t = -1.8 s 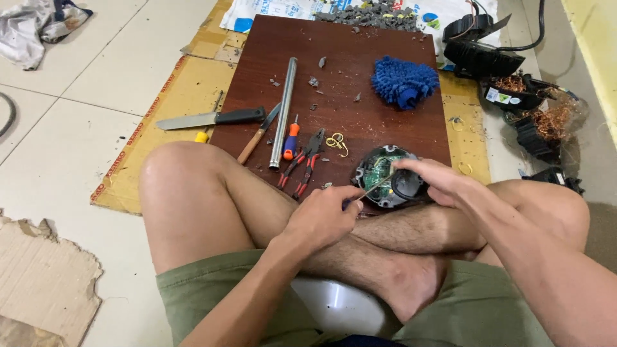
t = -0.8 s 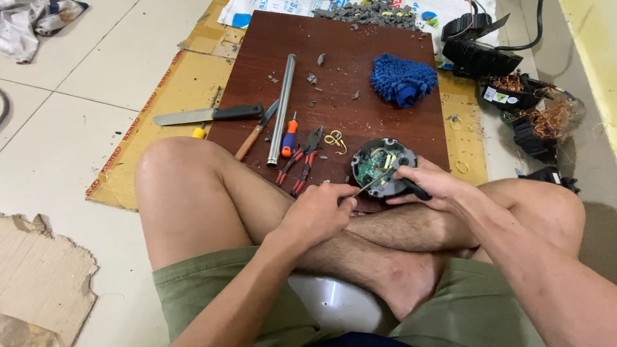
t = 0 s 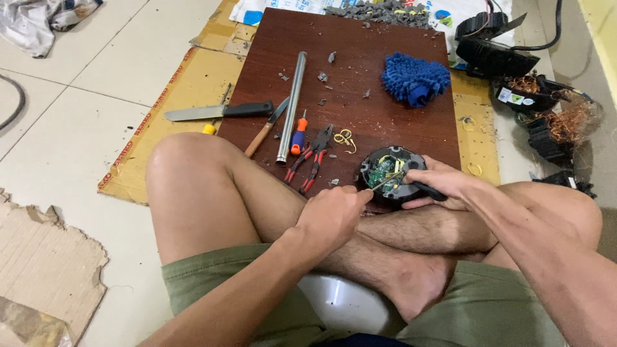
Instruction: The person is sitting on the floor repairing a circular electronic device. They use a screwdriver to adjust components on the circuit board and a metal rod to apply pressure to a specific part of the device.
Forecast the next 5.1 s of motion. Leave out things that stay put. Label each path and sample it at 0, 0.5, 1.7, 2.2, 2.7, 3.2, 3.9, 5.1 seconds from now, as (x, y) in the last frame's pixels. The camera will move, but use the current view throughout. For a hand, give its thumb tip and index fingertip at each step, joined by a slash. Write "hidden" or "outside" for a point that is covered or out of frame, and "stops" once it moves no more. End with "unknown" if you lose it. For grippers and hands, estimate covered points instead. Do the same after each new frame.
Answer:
long screwdriver with dark blue handle: (364, 194) (379, 192) (368, 201) (380, 186) (390, 196) (391, 191) (351, 181) (355, 187)
left hand: (356, 208)/(368, 198) (375, 222)/(378, 199) (361, 214)/(373, 206) (376, 216)/(372, 213) (391, 225)/(395, 211) (390, 210)/(395, 203) (347, 182)/(355, 178) (348, 190)/(355, 185)
right hand: (401, 183)/(406, 164) (401, 181)/(407, 163) (398, 158)/(401, 164) (405, 156)/(408, 157) (420, 154)/(417, 161) (423, 154)/(419, 161) (388, 158)/(398, 164) (390, 165)/(394, 167)

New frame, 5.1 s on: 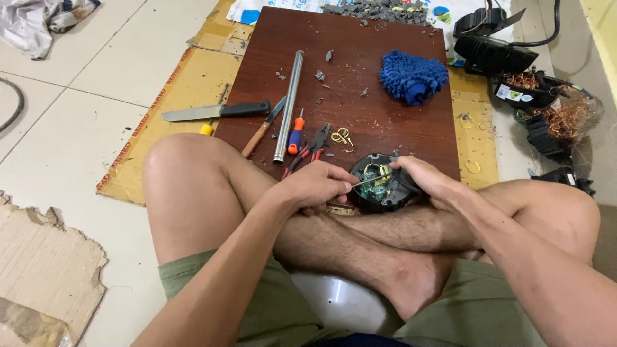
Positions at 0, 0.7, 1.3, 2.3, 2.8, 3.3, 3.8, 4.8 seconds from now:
long screwdriver with dark blue handle: (353, 186) (351, 188) (353, 192) (375, 197) (371, 196) (369, 196) (373, 204) (371, 203)
left hand: (346, 189)/(354, 184) (344, 194)/(353, 190) (347, 199)/(356, 193) (376, 202)/(378, 192) (368, 201)/(371, 191) (364, 207)/(369, 199) (364, 216)/(374, 206) (364, 214)/(374, 204)
right hand: (389, 164)/(393, 165) (391, 162)/(401, 168) (385, 161)/(394, 167) (390, 169)/(403, 164) (393, 179)/(405, 160) (394, 168)/(411, 168) (391, 159)/(403, 166) (387, 157)/(385, 169)

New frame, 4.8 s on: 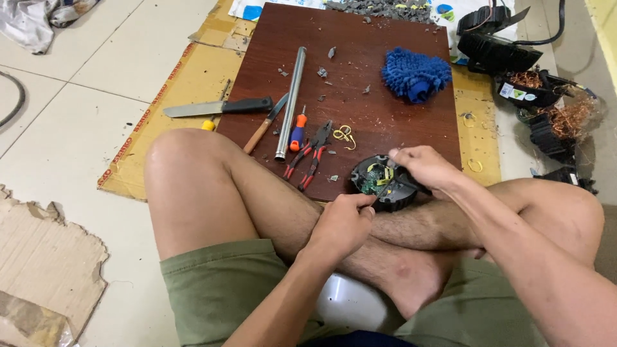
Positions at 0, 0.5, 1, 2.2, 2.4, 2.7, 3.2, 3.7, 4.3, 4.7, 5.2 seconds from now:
round black device with green circuit board and cables: (385, 181) (384, 181) (393, 170) (385, 174) (386, 171) (386, 171) (390, 172) stops
long screwdriver with dark blue handle: (372, 200) (372, 200) (374, 198) (386, 193) (386, 197) (389, 188) (390, 199) (389, 189) (395, 189) (402, 201) (387, 191)
left hand: (366, 212)/(375, 202) (366, 211)/(374, 201) (367, 212)/(377, 202) (375, 219)/(378, 215) (388, 218)/(387, 202) (384, 211)/(383, 211) (390, 208)/(391, 201) (386, 212)/(390, 200) (390, 213)/(389, 192) (404, 219)/(402, 196) (397, 191)/(392, 181)
right hand: (388, 154)/(386, 166) (385, 174)/(396, 169) (405, 172)/(413, 145) (396, 184)/(407, 155) (397, 181)/(409, 155) (397, 182)/(410, 151) (397, 179)/(409, 154) (402, 176)/(412, 154) (416, 140)/(418, 154) (422, 144)/(417, 160) (414, 142)/(418, 158)

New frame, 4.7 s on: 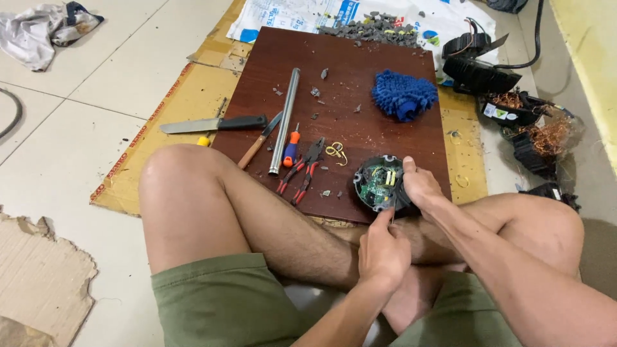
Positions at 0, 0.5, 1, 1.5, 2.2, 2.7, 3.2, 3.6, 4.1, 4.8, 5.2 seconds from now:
long screwdriver with dark blue handle: (391, 216) (377, 206) (354, 221) (355, 218) (374, 205) (370, 224) (340, 217) (334, 212) (334, 199) (350, 221) (341, 206)
left hand: (393, 234)/(392, 211) (387, 206)/(382, 196) (353, 229)/(363, 215) (349, 225)/(363, 218) (373, 230)/(370, 210) (374, 236)/(376, 221) (337, 226)/(345, 217) (336, 222)/(339, 206) (329, 205)/(339, 199) (343, 228)/(352, 216) (329, 219)/(342, 213)
right hand: (411, 160)/(407, 175) (403, 159)/(408, 173) (378, 182)/(399, 174) (392, 189)/(400, 171) (389, 183)/(397, 172) (388, 184)/(400, 173) (380, 186)/(373, 162) (393, 146)/(414, 121) (388, 178)/(407, 159) (394, 156)/(390, 159) (377, 160)/(375, 163)

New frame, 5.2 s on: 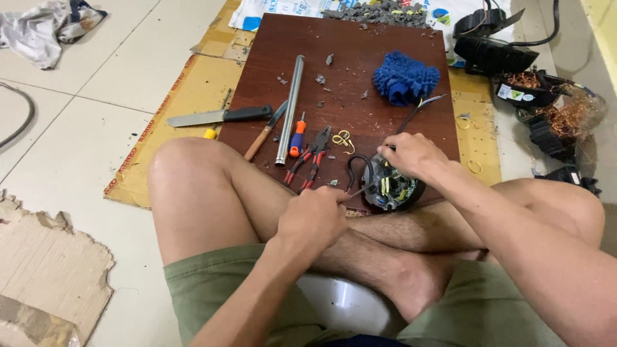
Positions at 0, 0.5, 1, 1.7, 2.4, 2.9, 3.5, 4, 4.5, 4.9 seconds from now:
long screwdriver with dark blue handle: (347, 198) (359, 194) (367, 191) (363, 203) (376, 222) (360, 209) (344, 205) (351, 182) (345, 175) (369, 169)
left hand: (336, 211)/(348, 204) (331, 200)/(339, 205) (360, 228)/(361, 228) (352, 227)/(361, 216) (366, 221)/(374, 211) (355, 234)/(359, 216) (335, 217)/(341, 213) (344, 179)/(319, 183) (340, 168)/(311, 173) (360, 170)/(347, 174)
right hand: (384, 149)/(382, 151) (376, 154)/(375, 156) (379, 155)/(381, 160) (390, 153)/(391, 157) (409, 157)/(411, 160) (406, 158)/(405, 166) (399, 145)/(395, 152) (404, 140)/(402, 153) (402, 142)/(398, 159) (411, 139)/(412, 152)

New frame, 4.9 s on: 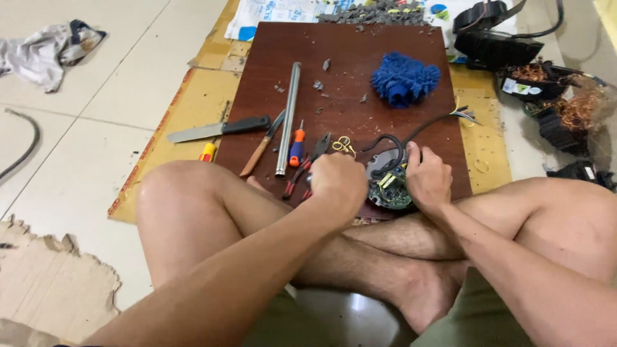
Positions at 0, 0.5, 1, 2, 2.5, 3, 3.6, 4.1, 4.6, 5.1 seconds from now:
long screwdriver with dark blue handle: (368, 177) (352, 178) (350, 187) (359, 214) (362, 211) (364, 213) (363, 221) (361, 214) stops
left hand: (359, 178)/(346, 183) (350, 177)/(320, 183) (346, 183)/(323, 192) (347, 223)/(340, 225) (351, 222)/(343, 225) (347, 227)/(344, 226) (366, 212)/(357, 244) (366, 217)/(359, 237) (363, 226)/(361, 220) (358, 226)/(354, 219)
right hand: (411, 144)/(413, 157) (415, 138)/(412, 156) (415, 143)/(410, 159) (409, 150)/(408, 156) (406, 153)/(406, 160) (406, 153)/(406, 160) (406, 155)/(405, 163) (397, 176)/(406, 149) (389, 187)/(403, 150) (382, 186)/(398, 153)

